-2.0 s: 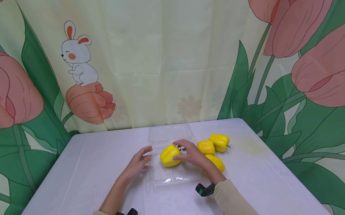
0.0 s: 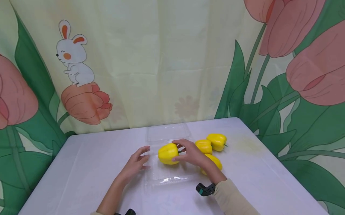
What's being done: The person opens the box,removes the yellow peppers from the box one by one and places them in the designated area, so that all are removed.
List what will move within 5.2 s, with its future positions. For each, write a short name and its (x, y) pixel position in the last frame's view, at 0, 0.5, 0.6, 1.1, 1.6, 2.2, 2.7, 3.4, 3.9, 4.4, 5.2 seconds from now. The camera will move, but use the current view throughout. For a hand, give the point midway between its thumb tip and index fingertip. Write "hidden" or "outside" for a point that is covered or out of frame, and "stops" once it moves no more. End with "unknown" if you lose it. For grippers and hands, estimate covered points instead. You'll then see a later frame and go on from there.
yellow bell pepper: (169, 153) (170, 153) (170, 153) (171, 153) (173, 153) (177, 152) (179, 151) (182, 150) (185, 148) (189, 146) (196, 145)
right hand: (173, 151) (174, 150) (174, 150) (175, 150) (178, 150) (182, 149) (184, 149) (188, 147) (191, 144) (196, 144) (202, 143)

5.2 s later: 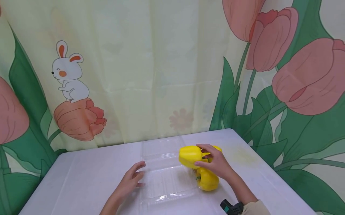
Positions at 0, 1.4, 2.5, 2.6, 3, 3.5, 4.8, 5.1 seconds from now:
yellow bell pepper: (191, 156) (199, 156) (204, 155) (204, 156) (207, 156) (209, 157) (215, 158) (216, 160)
right hand: (197, 154) (205, 153) (211, 153) (211, 154) (213, 154) (216, 155) (222, 157) (223, 157)

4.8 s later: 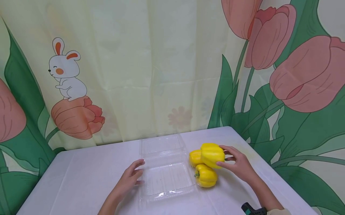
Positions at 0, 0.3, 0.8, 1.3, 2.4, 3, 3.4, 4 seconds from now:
yellow bell pepper: (213, 156) (214, 157) (216, 158) (218, 160) (220, 163) (221, 164) (221, 167) hidden
right hand: (220, 154) (221, 155) (223, 156) (225, 158) (227, 161) (227, 162) (227, 164) unknown

